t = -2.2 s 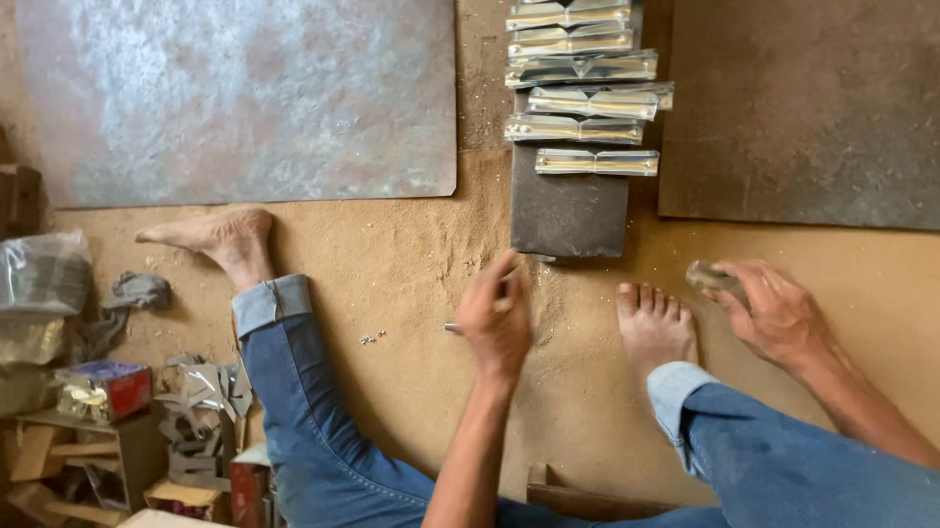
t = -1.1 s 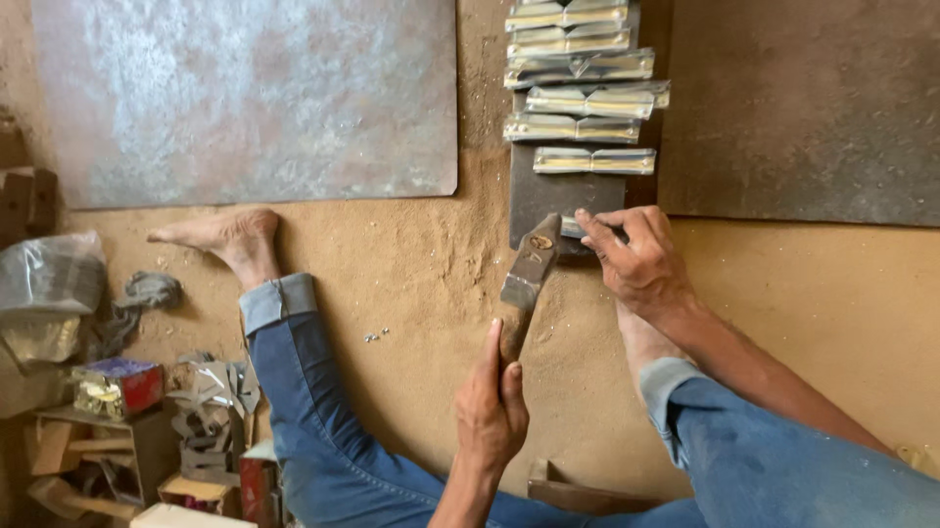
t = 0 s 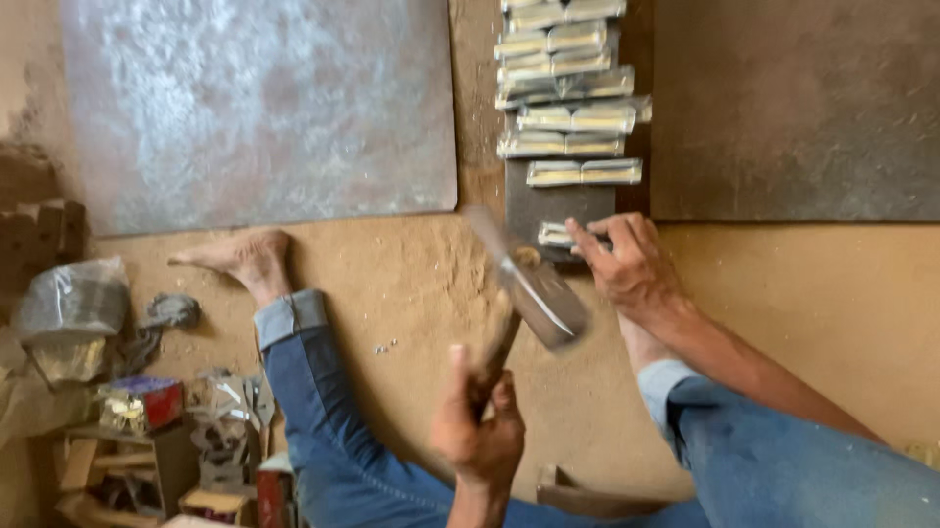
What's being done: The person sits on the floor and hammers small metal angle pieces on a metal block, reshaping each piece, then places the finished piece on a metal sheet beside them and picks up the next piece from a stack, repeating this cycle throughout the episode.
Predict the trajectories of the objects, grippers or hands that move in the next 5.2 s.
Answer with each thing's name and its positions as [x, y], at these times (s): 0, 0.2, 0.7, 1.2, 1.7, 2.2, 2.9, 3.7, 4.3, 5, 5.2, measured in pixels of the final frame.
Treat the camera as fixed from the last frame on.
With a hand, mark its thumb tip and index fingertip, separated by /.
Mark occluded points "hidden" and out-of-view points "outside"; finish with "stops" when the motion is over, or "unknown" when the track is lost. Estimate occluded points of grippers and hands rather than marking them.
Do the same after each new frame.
large steel hammer with dark wooden handle: [511, 320] [503, 428] [464, 331] [471, 335] [310, 513] [345, 444] [304, 440] hidden hidden hidden hidden
small hammer with light wooden handle: hidden hidden hidden hidden hidden hidden hidden hidden [504, 331] [536, 278] [532, 282]
shiny metal angle piece: [567, 236] [570, 241] [571, 241] [699, 250] [672, 272] [647, 291] [649, 303] [664, 265] [595, 229] [594, 238] [594, 239]
left hand: [499, 370]/[454, 341] [525, 374]/[503, 344] [485, 341]/[483, 348] [499, 353]/[501, 355] outside/[325, 521] [373, 471]/[345, 458] [226, 260]/[173, 251] [201, 223]/[137, 224] [511, 383]/[485, 342] [528, 339]/[506, 298] [530, 342]/[508, 302]
right hand: [582, 252]/[569, 227] [582, 257]/[570, 230] [584, 258]/[578, 225] [684, 278]/[691, 265] [628, 305]/[630, 294] [655, 319]/[653, 306] [654, 303]/[650, 293] [671, 259]/[670, 248] [620, 240]/[622, 230] [621, 249]/[617, 243] [621, 248]/[617, 244]

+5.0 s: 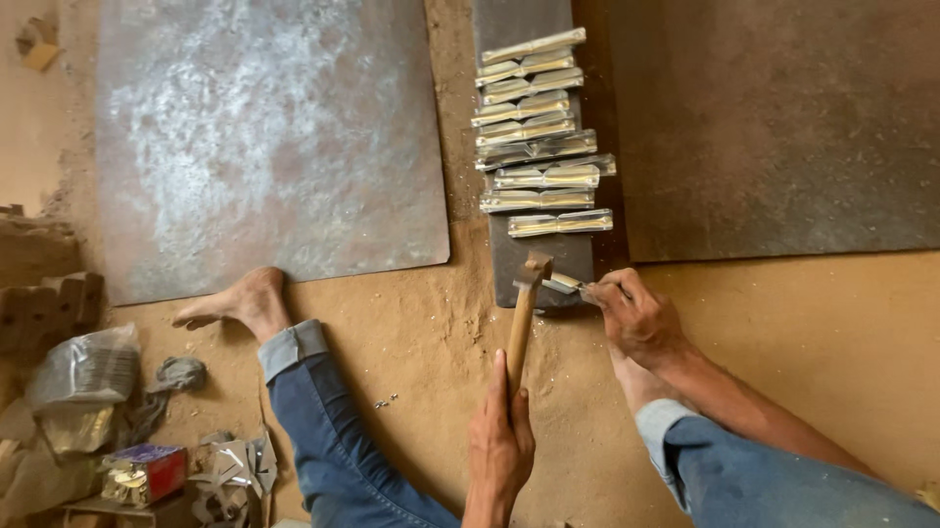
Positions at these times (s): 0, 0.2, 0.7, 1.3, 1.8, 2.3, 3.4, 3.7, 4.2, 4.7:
small hammer with light wooden handle: [520, 330] [516, 333] [520, 330] [524, 350] [496, 395] [499, 452] [530, 340] [507, 332] [519, 338] [545, 351]
shiny metal angle piece: [573, 286] [574, 287] [581, 290] [577, 288] [529, 332] hidden [578, 291] [572, 286] [584, 286] [581, 289]
left hand: [517, 393]/[492, 352] [519, 395]/[494, 355] [519, 389]/[498, 353] [529, 403]/[505, 370] [511, 445]/[484, 411] [516, 488]/[512, 471] [529, 393]/[504, 356] [510, 385]/[485, 349] [520, 385]/[495, 353] [541, 402]/[517, 366]
right hand: [601, 296]/[595, 290] [601, 294]/[596, 291] [593, 290]/[597, 294] [592, 297]/[607, 301] [596, 317]/[583, 302] [495, 332]/[455, 320] [589, 302]/[599, 289] [588, 302]/[597, 289] [602, 284]/[606, 295] [596, 296]/[604, 291]

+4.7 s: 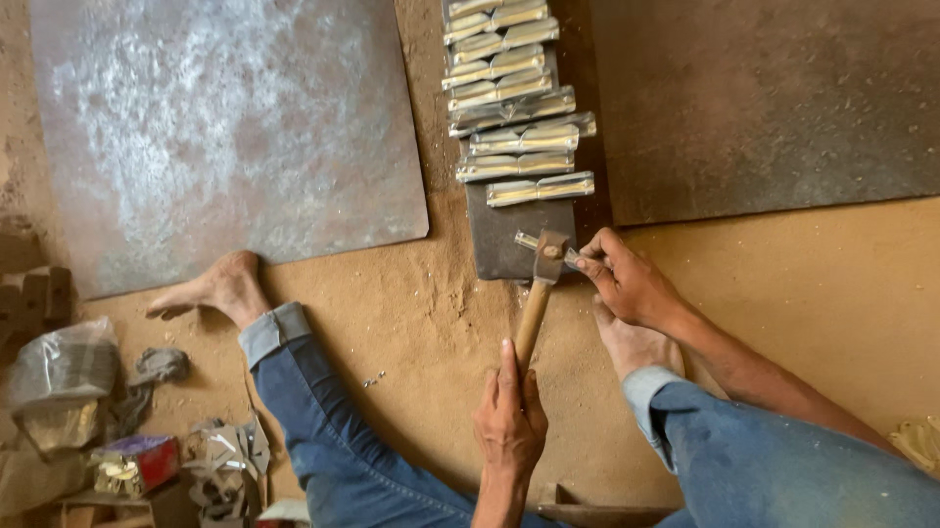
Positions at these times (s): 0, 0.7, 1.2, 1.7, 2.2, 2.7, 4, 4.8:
small hammer with light wooden handle: [532, 320] [491, 358] [491, 358] [491, 358] [509, 405] [506, 324] [488, 343] [484, 306]
shiny metal angle piece: [567, 255] [541, 338] [576, 361] [547, 278] [545, 266] [545, 260] [727, 77] [727, 77]
shiny metal angle piece: [539, 189] [539, 189] [539, 189] [539, 189] [539, 189] [539, 189] [546, 228] [551, 249]
left hand: [529, 370]/[504, 337] [514, 411]/[465, 372] [572, 377]/[551, 361] [552, 285]/[565, 285] [523, 446]/[507, 414] [507, 418]/[480, 379] [499, 413]/[470, 382] [491, 381]/[462, 349]
right hand: [581, 261]/[590, 256] [562, 346]/[554, 316] [572, 362]/[592, 345] [547, 336]/[534, 245] [543, 311]/[539, 241] [537, 293]/[544, 213] [581, 237]/[581, 225] [587, 259]/[578, 251]

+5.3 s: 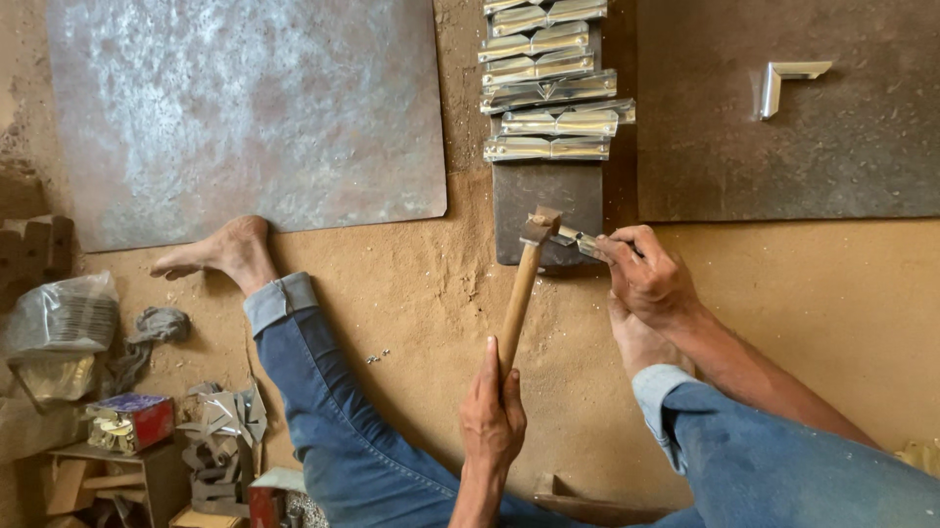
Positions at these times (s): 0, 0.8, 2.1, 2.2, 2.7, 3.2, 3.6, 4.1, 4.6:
small hammer with light wooden handle: [519, 301] [523, 303] [517, 294] [512, 293] [537, 297] [538, 308] [517, 388] [517, 341] [517, 341]
shiny metal angle piece: [579, 239] [584, 242] [590, 236] [595, 233] [588, 229] [584, 233] [572, 299] [585, 352] [607, 344]
left hand: [511, 374]/[487, 340] [517, 372]/[494, 340] [510, 369]/[487, 332] [506, 368]/[481, 335] [523, 373]/[500, 339] [530, 399]/[506, 362] [532, 457]/[501, 414] [581, 369]/[549, 365] [613, 369]/[587, 354]
right hand: [613, 260]/[601, 244] [605, 249]/[608, 253] [616, 264]/[609, 241] [615, 256]/[613, 230] [614, 253]/[609, 232] [614, 259]/[613, 234] [612, 297]/[593, 289] [589, 323]/[617, 346] [606, 288]/[618, 319]

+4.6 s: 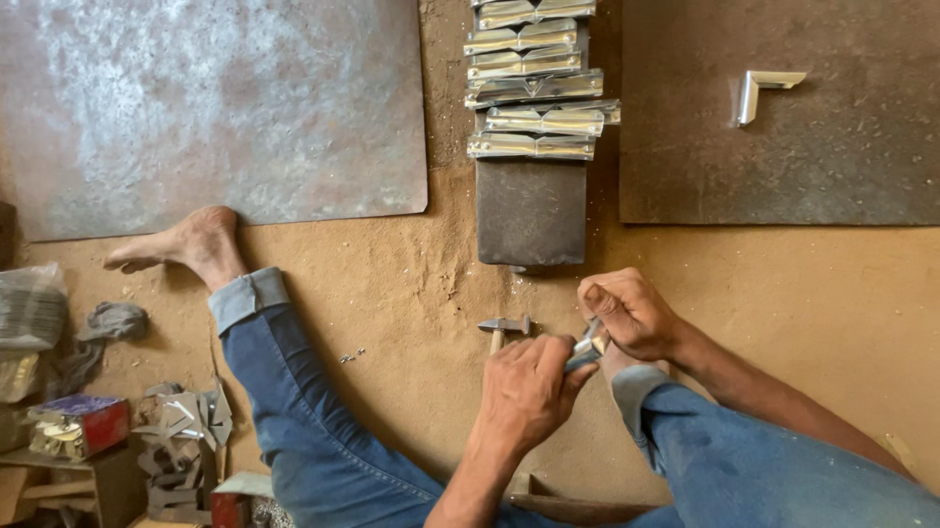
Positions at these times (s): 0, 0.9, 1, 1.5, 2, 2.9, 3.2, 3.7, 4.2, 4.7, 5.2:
small hammer with light wooden handle: [498, 339] [498, 339] [493, 384] [497, 326] [495, 295] [485, 319] [484, 329] [524, 316] [490, 304] [490, 314] [497, 331]
shiny metal angle piece: [587, 345] [546, 268] [547, 267] [552, 225] [551, 225] [694, 143] stops
shiny metal angle piece: [543, 122] [543, 122] [543, 122] [543, 122] [543, 122] [552, 223] [550, 235] [549, 242] [568, 245] [560, 245] [560, 236]
left hand: [594, 369]/[568, 354] [513, 364]/[488, 329] [500, 426]/[484, 391] [489, 434]/[466, 394] [493, 387]/[467, 348] [486, 402]/[461, 366] [479, 421]/[453, 390] [499, 410]/[476, 373] [480, 391]/[459, 358] [485, 397]/[463, 371] [488, 417]/[465, 386]
right hand: [589, 289]/[599, 319] [553, 304]/[539, 251] [554, 303]/[538, 252] [532, 269]/[560, 201] [538, 269]/[570, 199] [574, 247]/[583, 227] [577, 243]/[579, 231] [587, 250]/[588, 252] [581, 249]/[588, 249] [564, 261]/[592, 258] [574, 240]/[564, 219]

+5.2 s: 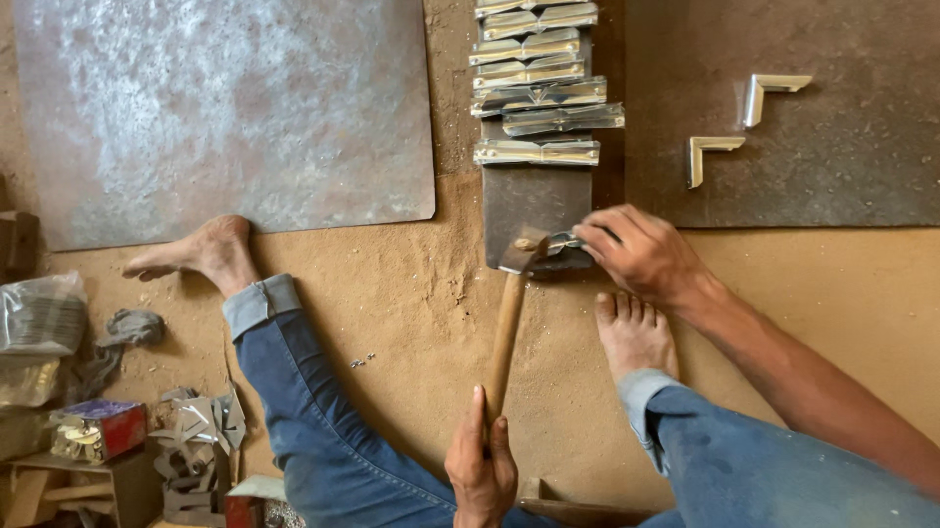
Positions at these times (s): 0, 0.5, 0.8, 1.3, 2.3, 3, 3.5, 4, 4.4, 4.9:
small hammer with light wooden handle: [505, 334] [506, 308] [514, 313] [510, 354] [492, 330] [492, 330] [492, 330] [492, 330] [485, 396] [492, 309]
shiny metal angle piece: [567, 241] [579, 252] [584, 247] [580, 253] [588, 323] [575, 354] [541, 295] [564, 257] [548, 240] [546, 233]
left hand: [498, 420]/[475, 390] [493, 400]/[471, 365] [500, 398]/[479, 367] [498, 458]/[479, 425] [564, 353]/[551, 345] [564, 376]/[546, 364] [542, 318]/[557, 317] [534, 316]/[523, 291] [502, 456]/[478, 407] [502, 376]/[476, 334]
right hand: [581, 244]/[571, 223] [606, 273]/[588, 253] [597, 265]/[595, 249] [600, 275]/[601, 249] [630, 271]/[597, 317] [595, 339]/[600, 334] [555, 368]/[553, 261] [566, 298]/[555, 233] [547, 286]/[563, 222] [540, 274]/[554, 209]

